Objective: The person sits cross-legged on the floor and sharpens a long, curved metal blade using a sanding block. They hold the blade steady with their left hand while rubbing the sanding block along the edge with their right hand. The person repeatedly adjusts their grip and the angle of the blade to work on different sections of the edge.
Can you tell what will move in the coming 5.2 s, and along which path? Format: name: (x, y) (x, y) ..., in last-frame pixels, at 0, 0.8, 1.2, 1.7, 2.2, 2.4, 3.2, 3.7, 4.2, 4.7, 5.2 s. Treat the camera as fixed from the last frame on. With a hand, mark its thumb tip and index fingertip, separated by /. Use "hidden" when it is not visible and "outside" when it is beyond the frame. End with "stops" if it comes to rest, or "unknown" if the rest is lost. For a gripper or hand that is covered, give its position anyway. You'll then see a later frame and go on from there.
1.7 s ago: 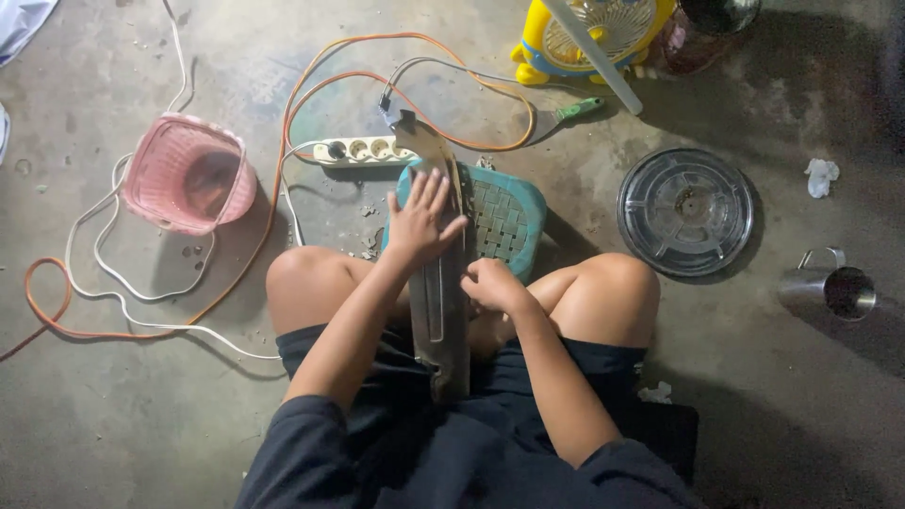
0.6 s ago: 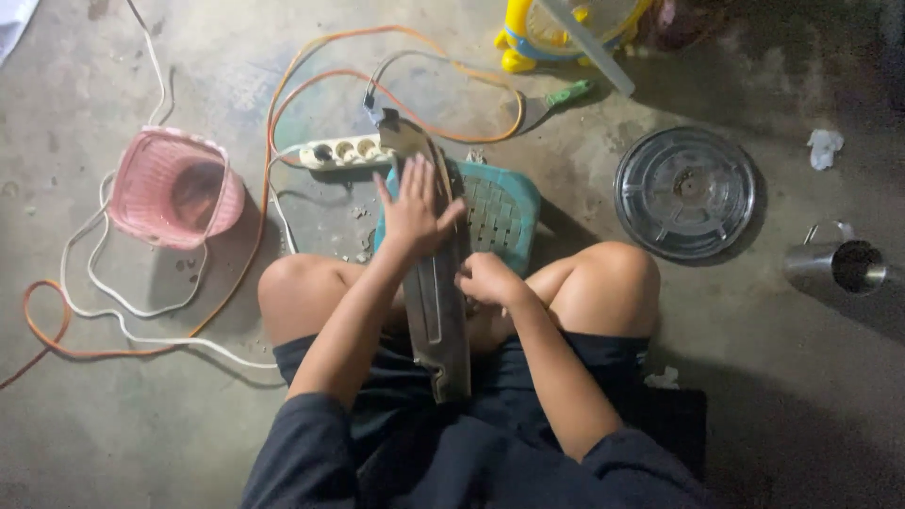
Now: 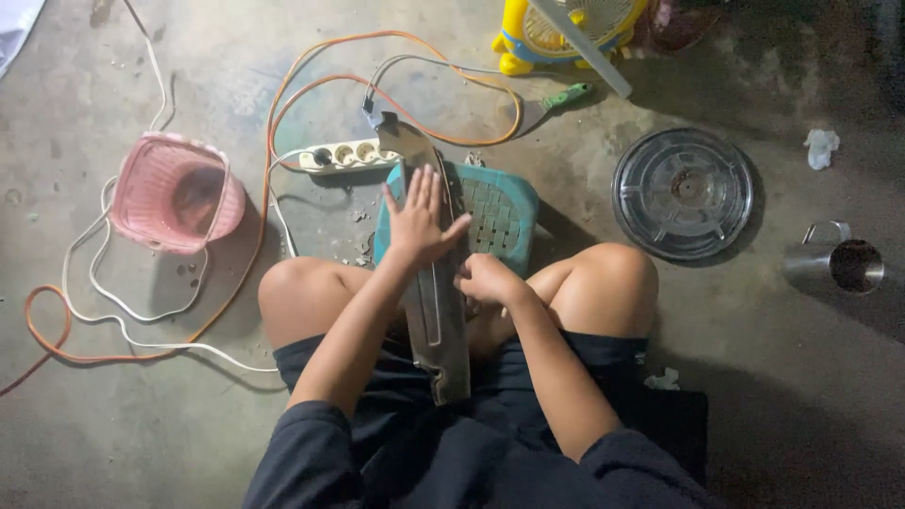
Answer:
dark sanding pad: (420, 199) (416, 193) (427, 200) (412, 190) (427, 198) (420, 196) (425, 216) (424, 216) (420, 201) (419, 162) (413, 162)
left hand: (470, 219)/(436, 175) (470, 207)/(427, 167) (483, 222)/(438, 175) (465, 201)/(424, 163) (486, 219)/(438, 174) (472, 214)/(432, 171) (476, 238)/(439, 195) (473, 236)/(438, 195) (472, 219)/(433, 180) (467, 158)/(421, 135) (462, 164)/(418, 135)

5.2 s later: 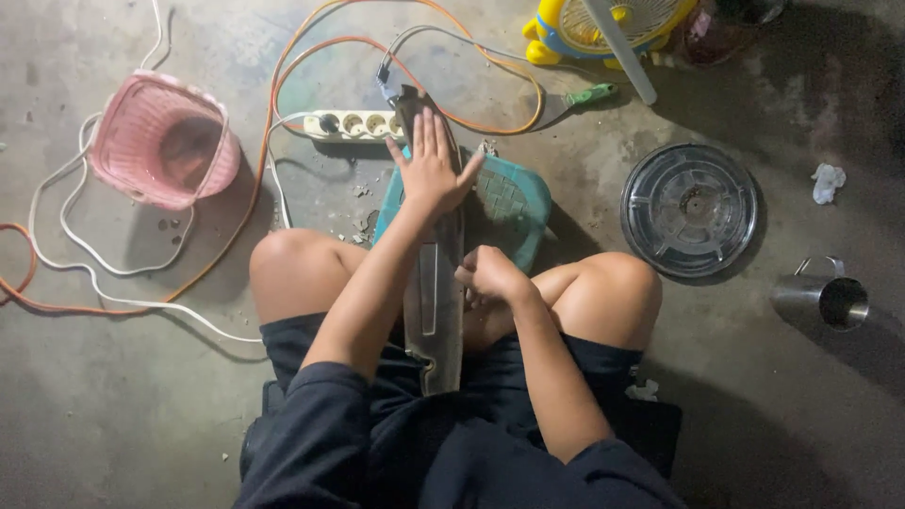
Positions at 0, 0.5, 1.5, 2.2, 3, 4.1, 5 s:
dark sanding pad: (430, 147) (437, 148) (440, 177) (438, 191) (440, 211) stops
left hand: (480, 157)/(437, 120) (497, 157)/(444, 119) (491, 188)/(453, 150) (490, 216)/(454, 168) (486, 234)/(457, 191) (479, 243)/(453, 199) (484, 233)/(456, 191)

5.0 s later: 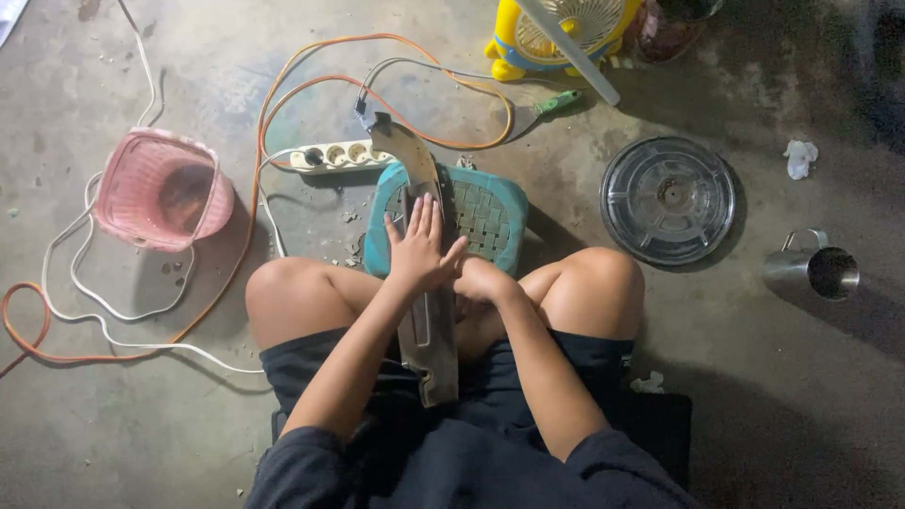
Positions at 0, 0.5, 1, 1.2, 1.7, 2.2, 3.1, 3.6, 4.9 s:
dark sanding pad: (421, 226) (418, 226) (418, 200) (417, 228) (414, 204) (410, 188) (417, 228) (417, 215) (419, 211)
left hand: (466, 240)/(436, 203) (464, 244)/(436, 205) (464, 209)/(432, 176) (460, 247)/(435, 207) (459, 214)/(427, 181) (457, 194)/(422, 164) (463, 249)/(432, 208) (462, 228)/(430, 192) (468, 231)/(433, 190)

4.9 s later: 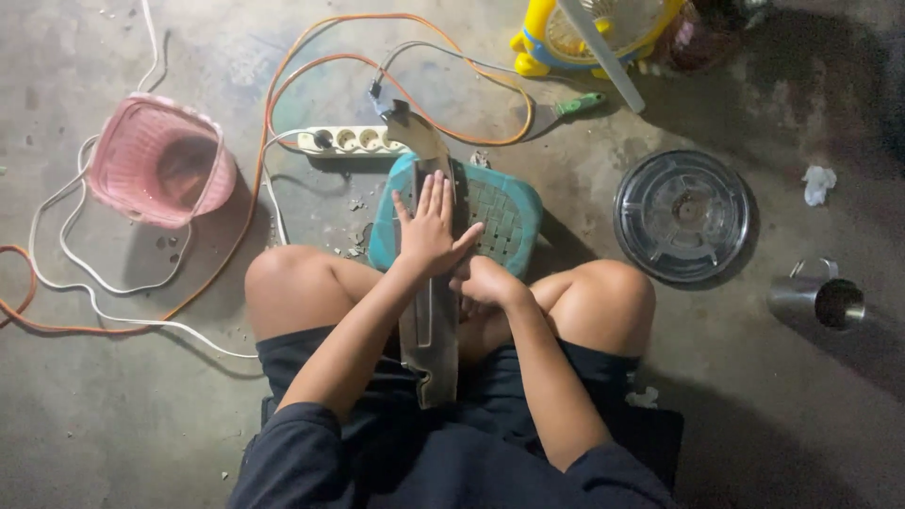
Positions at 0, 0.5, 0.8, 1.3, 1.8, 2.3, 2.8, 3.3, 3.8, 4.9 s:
dark sanding pad: (431, 204) (436, 211) (431, 158) (425, 165) (426, 181) (431, 199) (429, 208) (430, 216) (428, 185) (427, 178)
left hand: (481, 228)/(446, 182) (483, 244)/(452, 195) (475, 167)/(440, 133) (473, 173)/(436, 137) (474, 194)/(439, 155) (481, 220)/(447, 178) (477, 237)/(443, 188) (479, 241)/(447, 194) (477, 200)/(441, 160) (476, 185)/(437, 150)
right hand: (443, 285)/(458, 300) (461, 286)/(462, 289) (450, 281)/(468, 295) stops

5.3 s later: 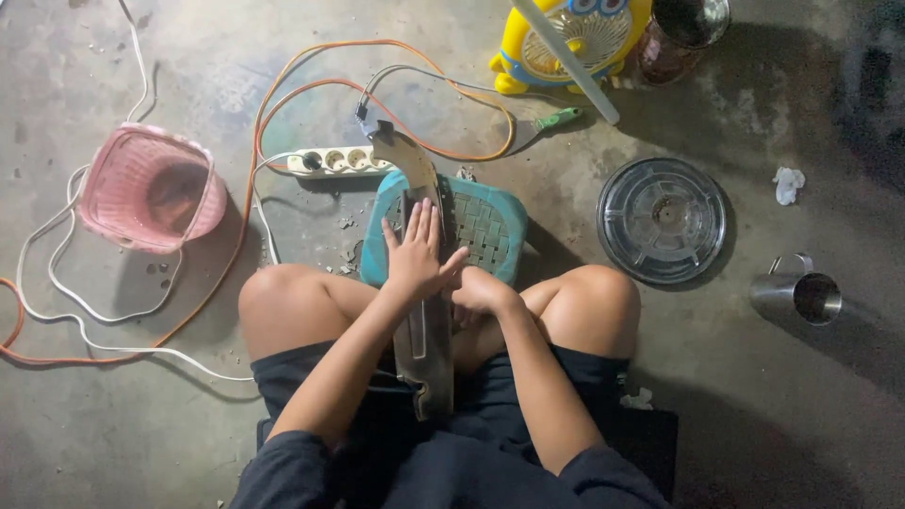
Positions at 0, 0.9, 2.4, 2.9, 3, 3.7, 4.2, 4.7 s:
dark sanding pad: (420, 229) (418, 205) (421, 222) (417, 234) (416, 219) (414, 190) (412, 197) (414, 203)
left hand: (468, 248)/(433, 207) (466, 220)/(429, 182) (465, 237)/(436, 197) (462, 257)/(434, 215) (460, 235)/(431, 194) (459, 196)/(423, 163) (457, 209)/(426, 172) (459, 221)/(429, 180)

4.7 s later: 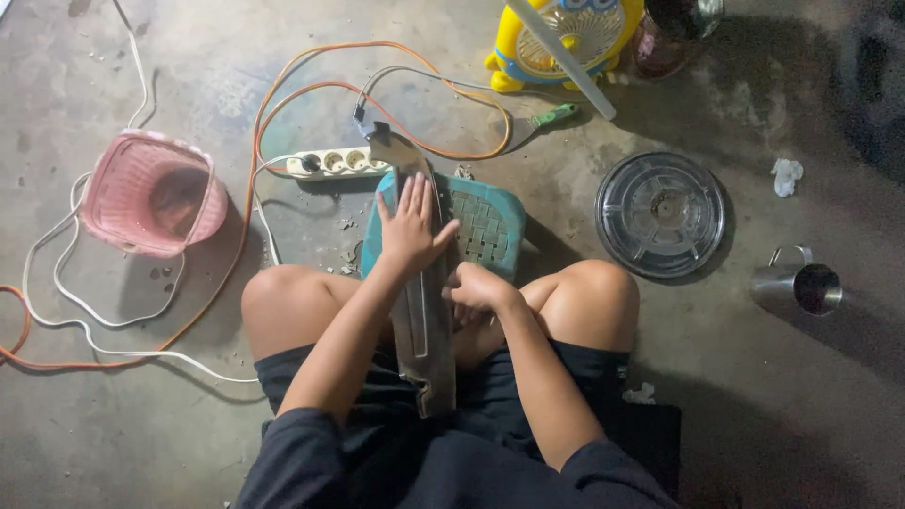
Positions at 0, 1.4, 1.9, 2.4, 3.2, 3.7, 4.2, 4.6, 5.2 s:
dark sanding pad: (413, 206) (417, 217) (416, 207) (414, 200) (417, 217) (414, 214) (408, 190) (395, 180) (394, 177)
left hand: (458, 222)/(427, 183) (469, 232)/(429, 193) (467, 211)/(423, 180) (467, 205)/(420, 173) (455, 226)/(430, 195) (456, 222)/(428, 190) (448, 192)/(414, 163) (441, 182)/(401, 154) (439, 182)/(401, 155)
right hand: (445, 295)/(452, 306) (442, 299)/(452, 304) (442, 299)/(451, 306) (443, 298)/(451, 309) (450, 297)/(460, 308) (456, 252)/(457, 254) (451, 258)/(449, 258) stops

